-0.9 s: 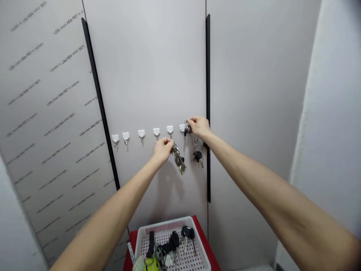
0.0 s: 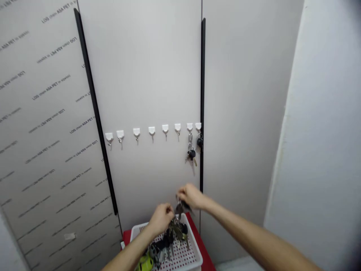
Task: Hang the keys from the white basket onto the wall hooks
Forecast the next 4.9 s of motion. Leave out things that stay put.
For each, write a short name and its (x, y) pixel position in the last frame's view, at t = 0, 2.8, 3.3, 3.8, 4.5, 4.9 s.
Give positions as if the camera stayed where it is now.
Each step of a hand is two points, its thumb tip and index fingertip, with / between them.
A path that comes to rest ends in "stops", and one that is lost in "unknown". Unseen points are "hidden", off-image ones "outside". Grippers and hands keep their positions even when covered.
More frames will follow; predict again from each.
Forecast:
right hand: (180, 197)/(179, 204) outside unknown

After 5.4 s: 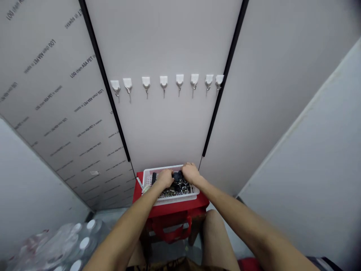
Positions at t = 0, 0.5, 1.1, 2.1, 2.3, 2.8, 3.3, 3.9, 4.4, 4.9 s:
black-headed keys on metal clip: (178, 176) (182, 170) (184, 163) (181, 155) (182, 150) (183, 150) (214, 101) (214, 108) stops
left hand: (172, 180)/(174, 177) (176, 176)/(179, 171) (183, 157)/(184, 158) (182, 142)/(181, 144) (181, 137)/(180, 139) (177, 137)/(176, 137) (210, 112)/(207, 96) (175, 159)/(176, 155) (173, 181)/(173, 176) (174, 171)/(175, 172)
right hand: (184, 172)/(182, 173) (185, 169)/(186, 169) (187, 156)/(185, 156) (188, 154)/(184, 149) (181, 160)/(178, 157) (193, 145)/(190, 149) (221, 86)/(222, 88) (212, 120)/(213, 114) (179, 177)/(175, 174) unknown

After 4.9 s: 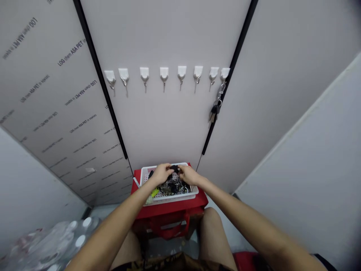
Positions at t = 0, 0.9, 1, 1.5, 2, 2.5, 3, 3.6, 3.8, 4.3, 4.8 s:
wide black-headed key bunch: (175, 169) (179, 149) (190, 140) (210, 88) (209, 96) stops
key bunch on carabiner and large ring: hidden hidden hidden hidden hidden (176, 185) (175, 182) (189, 132) (196, 108) (193, 106) (193, 106)
left hand: (173, 171)/(174, 172) (173, 147)/(173, 146) (177, 140)/(179, 138) (210, 99)/(211, 88) (175, 177)/(178, 172) (173, 185)/(174, 183) (173, 189)/(174, 186) (188, 129)/(191, 130) (194, 102)/(196, 104) (178, 145)/(179, 138) (176, 191)/(178, 185)

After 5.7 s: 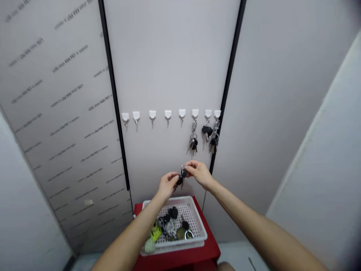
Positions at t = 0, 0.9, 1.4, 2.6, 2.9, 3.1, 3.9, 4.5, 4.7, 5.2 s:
oval black-headed keys on small ring: (182, 177) (183, 132) stops
pair of black-headed keys: (173, 213) (173, 213) (172, 213) (165, 126) (168, 132) stops
strap keychain with lime green tag: (155, 233) (155, 233) (155, 233) (155, 233) (155, 233) (155, 233) (152, 232) (149, 229) (148, 229) (154, 165)
left hand: (179, 176)/(181, 174) (174, 164)/(174, 157) (164, 213)/(168, 209) (164, 130)/(167, 130) (156, 155)/(156, 149) (142, 193)/(144, 187) (146, 226)/(147, 225) (145, 216)/(147, 208) (156, 207)/(159, 206) (155, 136)/(157, 138)
right hand: (184, 166)/(185, 168) (186, 145)/(183, 141) (178, 210)/(176, 210) (170, 121)/(167, 122) (173, 133)/(170, 130) (165, 181)/(162, 179) (159, 220)/(156, 222) (151, 199)/(151, 200) (151, 190)/(153, 188) (152, 121)/(155, 121)

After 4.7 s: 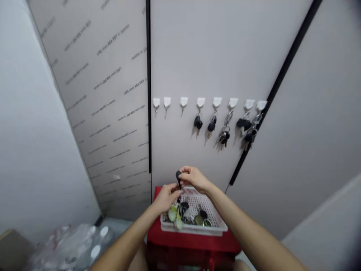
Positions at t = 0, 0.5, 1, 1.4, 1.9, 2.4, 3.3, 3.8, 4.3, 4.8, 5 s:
strap keychain with lime green tag: (177, 209) (191, 151) (180, 148) stops
black and silver key bunch: (184, 206) (184, 206) (184, 206) (184, 206) (183, 194) (166, 154) (166, 151) (165, 112) (166, 119) stops
brass key bunch with round fob: (201, 219) (201, 219) (201, 219) (201, 219) (201, 219) (201, 219) (201, 219) (201, 219) (201, 219) (196, 218) (191, 205)
left hand: (182, 191)/(184, 192) (188, 123)/(190, 125) (180, 129)/(181, 128) (177, 190)/(179, 183) (184, 203)/(186, 190) (169, 159)/(171, 151) (161, 146)/(163, 147) (162, 111)/(162, 110) (172, 166)/(173, 163) (186, 216)/(188, 210) (188, 203)/(188, 192)
right hand: (179, 175)/(180, 174) (187, 106)/(190, 107) (184, 117)/(183, 118) (190, 207)/(188, 205) (189, 196)/(187, 198) (174, 149)/(170, 147) (169, 143)/(168, 146) (168, 104)/(165, 105) (183, 163)/(178, 161) (204, 213)/(202, 217) (195, 198)/(194, 200)

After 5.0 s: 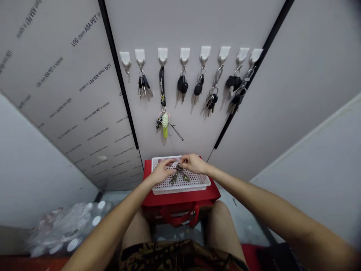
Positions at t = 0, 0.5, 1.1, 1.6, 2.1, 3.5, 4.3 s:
strap keychain with lime green tag: (164, 117) (164, 117) (164, 117) (164, 117) (164, 117) (156, 117) (194, 160)
black and silver key bunch: (143, 84) (143, 84) (143, 84) (143, 84) (143, 84) (142, 77) (171, 146)
brass key bunch with round fob: (179, 173) (157, 157) (125, 87) (125, 91) (124, 75) (122, 67) (141, 125)
left hand: (176, 172)/(176, 163) (159, 147)/(161, 149) (122, 67)/(122, 68) (123, 97)/(123, 96) (200, 87)/(175, 45) (102, 41)/(108, 50) (136, 105)/(135, 109)
right hand: (182, 167)/(182, 169) (162, 148)/(163, 149) (126, 70)/(124, 69) (139, 98)/(135, 96) (211, 81)/(235, 32) (140, 82)/(143, 84) (177, 147)/(175, 148)

